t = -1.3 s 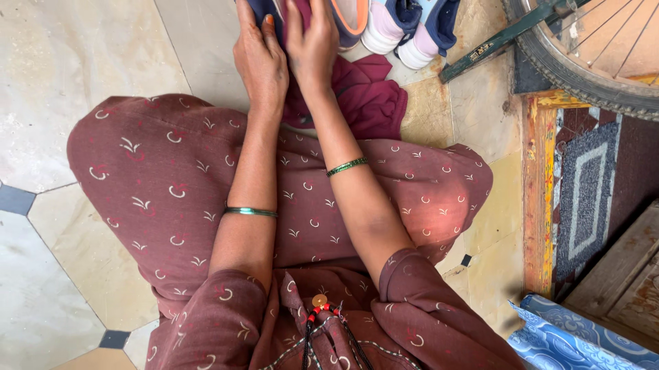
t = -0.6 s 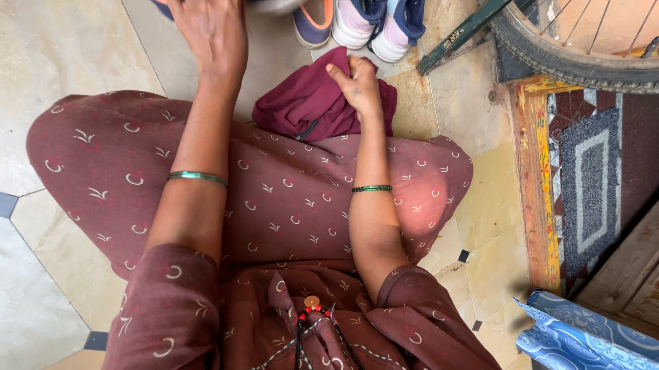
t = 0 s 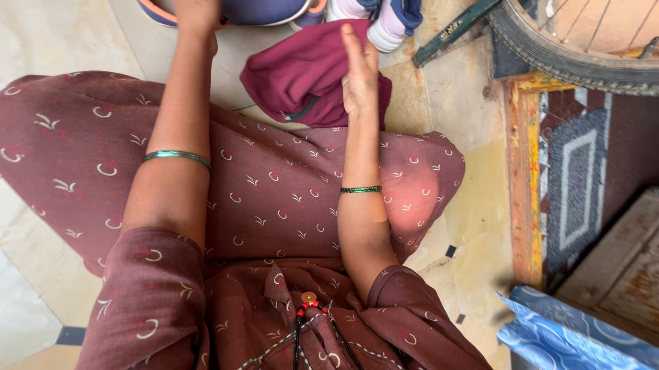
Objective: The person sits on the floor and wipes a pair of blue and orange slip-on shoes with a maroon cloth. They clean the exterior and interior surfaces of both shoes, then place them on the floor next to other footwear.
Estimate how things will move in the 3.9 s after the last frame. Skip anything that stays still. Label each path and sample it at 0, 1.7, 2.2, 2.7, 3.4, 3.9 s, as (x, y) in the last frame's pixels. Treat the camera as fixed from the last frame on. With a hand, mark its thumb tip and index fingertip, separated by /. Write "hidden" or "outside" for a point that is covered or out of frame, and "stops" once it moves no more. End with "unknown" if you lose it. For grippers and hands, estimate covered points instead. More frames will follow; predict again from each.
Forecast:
maroon cloth: (312, 74) hidden (316, 59) (320, 60) (325, 62) (322, 67)
blue and orange slip-on shoe: (237, 10) (180, 5) (182, 9) (188, 25) (190, 25) (195, 32)

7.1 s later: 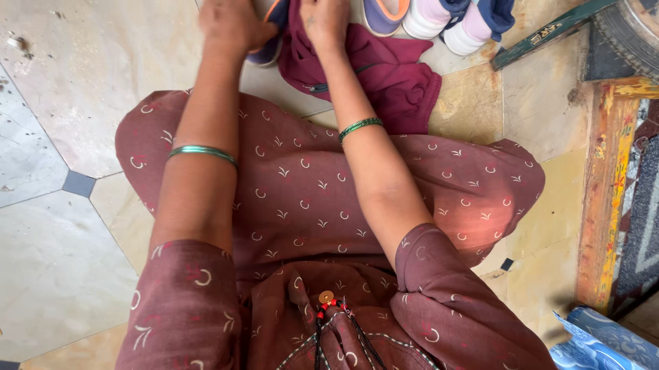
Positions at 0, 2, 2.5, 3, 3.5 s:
maroon cloth: hidden (416, 82) (393, 88) (373, 93) (371, 90)
blue and orange slip-on shoe: (268, 29) hidden hidden (307, 18) outside

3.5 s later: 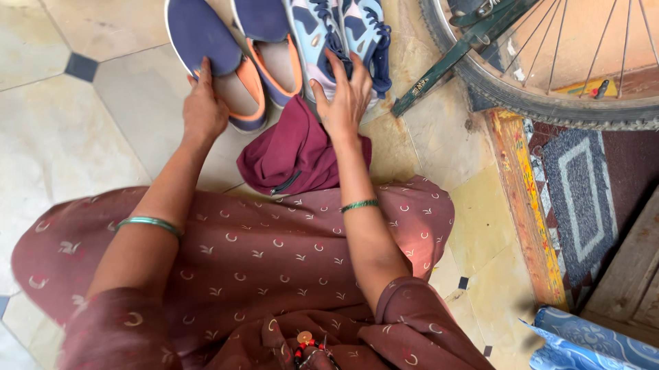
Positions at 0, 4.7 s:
blue and orange slip-on shoe: (214, 60) (236, 31)
left hand: (211, 100)/(202, 58) (289, 80)/(274, 45)
right hand: (312, 83)/(326, 54) (168, 32)/(176, 18)

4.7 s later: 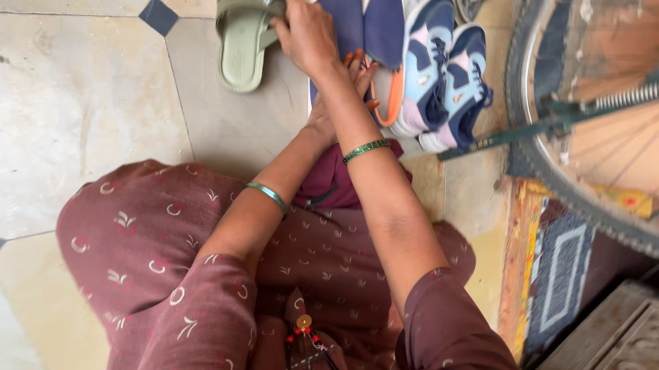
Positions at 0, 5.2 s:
maroon cloth: (335, 177) (355, 144)
blue and orange slip-on shoe: (340, 36) (357, 125)
right hand: (272, 17)/(284, 4) (291, 113)/(281, 99)

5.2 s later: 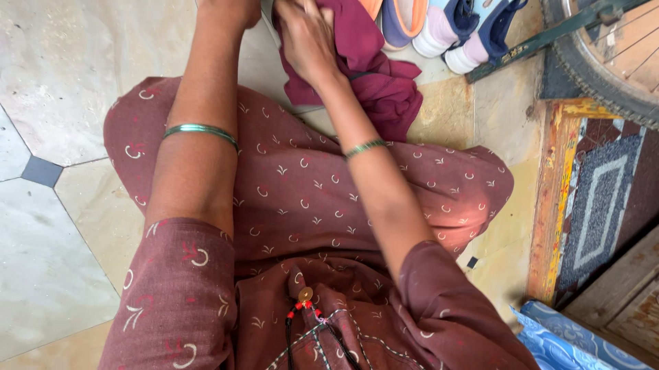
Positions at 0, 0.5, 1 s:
maroon cloth: (360, 70) (355, 68) (371, 80)
right hand: (291, 25)/(280, 8) (290, 29)/(275, 11) (318, 45)/(304, 15)

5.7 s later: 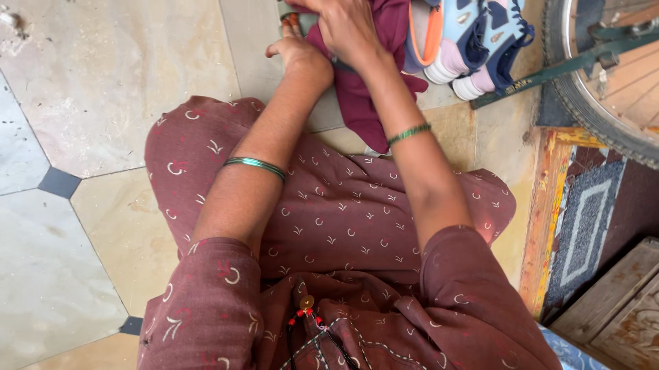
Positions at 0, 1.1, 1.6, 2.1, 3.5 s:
maroon cloth: (371, 72) hidden (384, 73) (380, 71) (383, 90)
olive green slide sandal: (293, 21) (299, 54) (292, 28) (283, 30) (310, 40)
left hand: (321, 63)/(306, 38) (312, 47)/(318, 20) (309, 35)/(319, 28) (311, 25)/(319, 24) (305, 81)/(291, 38)

